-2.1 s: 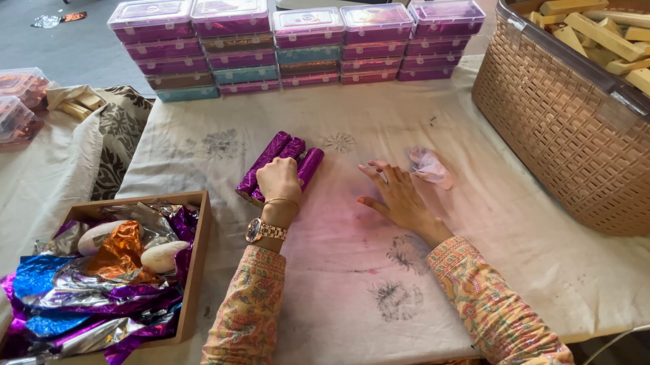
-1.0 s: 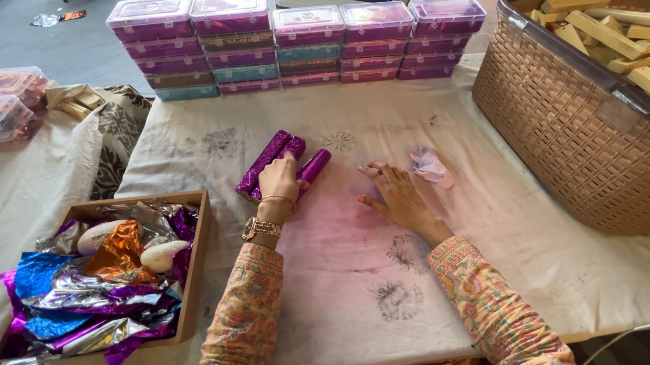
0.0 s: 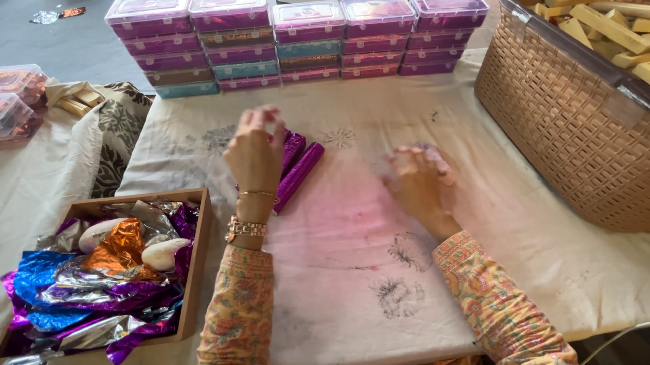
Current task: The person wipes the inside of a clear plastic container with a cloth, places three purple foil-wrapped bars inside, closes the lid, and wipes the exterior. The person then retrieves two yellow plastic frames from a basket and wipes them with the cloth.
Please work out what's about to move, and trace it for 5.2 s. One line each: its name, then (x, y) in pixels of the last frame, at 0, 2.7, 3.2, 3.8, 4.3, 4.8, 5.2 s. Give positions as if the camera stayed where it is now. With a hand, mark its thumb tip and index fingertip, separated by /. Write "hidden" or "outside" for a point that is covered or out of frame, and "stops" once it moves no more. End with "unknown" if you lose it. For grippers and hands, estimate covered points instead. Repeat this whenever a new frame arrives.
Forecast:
clear plastic container with hinged lid: hidden outside outside (424, 232) (424, 232) (375, 202) (354, 194)
pale pink cloth: (439, 162) hidden hidden (314, 159) (418, 188) (444, 168) (430, 175)
right hand: (382, 177)/(386, 155) outside outside (413, 225)/(419, 181) (419, 204)/(417, 182) (460, 173)/(461, 170) (443, 176)/(444, 171)

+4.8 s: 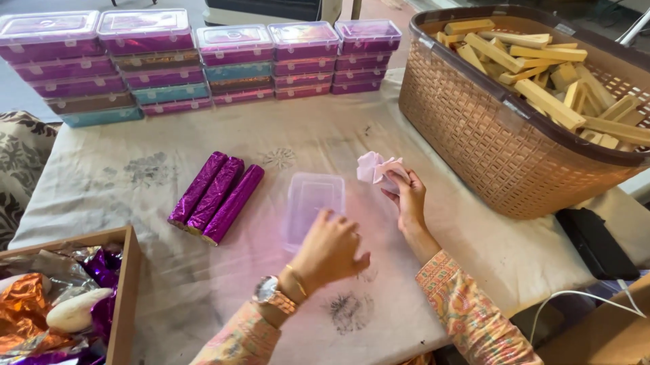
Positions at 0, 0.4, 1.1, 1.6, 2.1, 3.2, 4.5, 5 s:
clear plastic container with hinged lid: (314, 208) (294, 201) (300, 202) (301, 202) (290, 187) (300, 181) stops
pale pink cloth: (379, 169) (366, 177) (314, 227) (317, 233) (338, 198) (290, 216) (294, 217) (317, 211)
left hand: (365, 255)/(363, 238) (341, 236)/(321, 202) (284, 167)/(290, 156) (307, 201)/(279, 168) (300, 236)/(285, 196) stops
right hand: (392, 172)/(394, 169) (378, 177)/(378, 172) (332, 231)/(322, 225) (331, 234)/(321, 229) (347, 196)/(344, 182) (296, 222)/(290, 217) (300, 219)/(294, 219) (327, 214)/(318, 217)

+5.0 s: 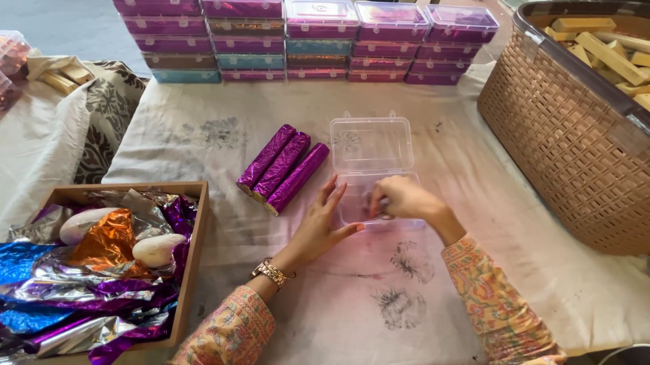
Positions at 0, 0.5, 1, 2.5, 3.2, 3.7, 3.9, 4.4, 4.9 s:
pale pink cloth: (376, 206) (385, 193) (401, 207) (374, 210) (390, 200) (392, 184) (361, 195) (385, 201) (368, 190)
right hand: (386, 211)/(376, 212) (387, 192)/(380, 189) (406, 208)/(394, 208) (380, 218)/(376, 216) (393, 193)/(392, 192) (394, 186)/(395, 185) (368, 197)/(367, 191) (398, 208)/(388, 210) (370, 196)/(365, 193)

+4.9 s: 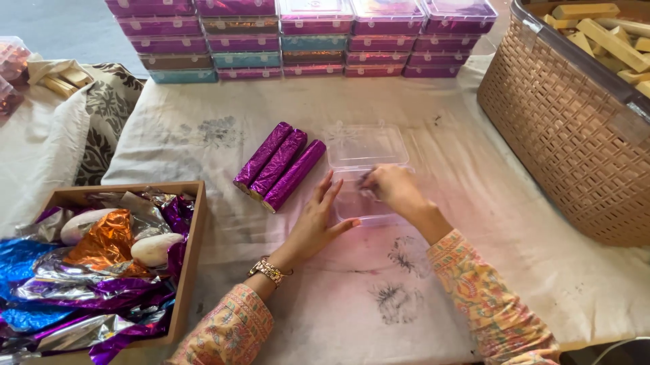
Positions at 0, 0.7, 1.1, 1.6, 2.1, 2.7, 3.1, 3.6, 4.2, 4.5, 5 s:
pale pink cloth: (366, 187) (349, 207) (389, 191) (348, 204) (375, 206) (389, 190) (351, 205) (382, 184) (363, 205) (383, 201) (362, 188)
right hand: (368, 193)/(363, 190) (356, 214)/(348, 210) (398, 194)/(392, 198) (356, 211)/(349, 209) (390, 209)/(380, 210) (389, 188)/(389, 184) (361, 212)/(357, 206) (388, 188)/(392, 187) (373, 214)/(365, 213) (398, 208)/(388, 210) (368, 195)/(356, 189)

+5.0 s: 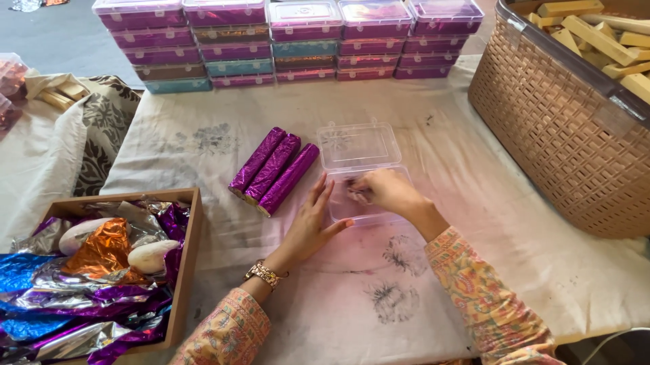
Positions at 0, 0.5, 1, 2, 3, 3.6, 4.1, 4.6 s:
clear plastic container with hinged lid: (363, 172) (362, 173) (371, 174) (375, 182) (375, 188) stops
pale pink cloth: (355, 189) (377, 209) (363, 193) (363, 177) (466, 155) stops
left hand: (350, 224)/(332, 179) (351, 224)/(332, 180) (350, 224)/(332, 180) (351, 226)/(334, 181) (296, 141)/(296, 130) (257, 160)/(243, 152) (253, 159)/(240, 145) (257, 160)/(244, 156)
right hand: (362, 195)/(350, 190) (383, 210)/(377, 203) (365, 196)/(358, 192) (374, 177)/(370, 171) (352, 189)/(355, 173) (354, 190)/(357, 176) stops

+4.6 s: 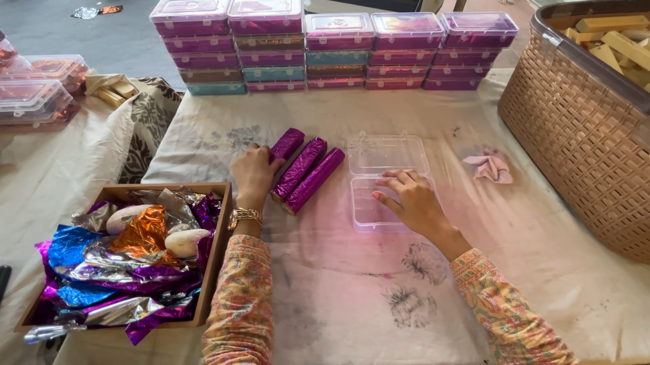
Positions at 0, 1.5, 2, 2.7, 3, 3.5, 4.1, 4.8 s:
purple foil-wrapped bar: (281, 152) (367, 183) (377, 184) (384, 181) (382, 181) (400, 188) (399, 199) (396, 214)
left hand: (282, 162)/(270, 157) (355, 177)/(357, 170) (372, 183)/(369, 173) (379, 199)/(363, 181) (374, 199)/(361, 183) (390, 202)/(382, 183) (391, 199)/(390, 188) (388, 211)/(386, 208)
right hand: (375, 197)/(379, 184) (391, 188)/(402, 148) (401, 174)/(401, 168) (407, 169)/(406, 166) (418, 160)/(408, 157) (475, 154)/(437, 149) (479, 147)/(434, 146) (469, 147)/(429, 147)

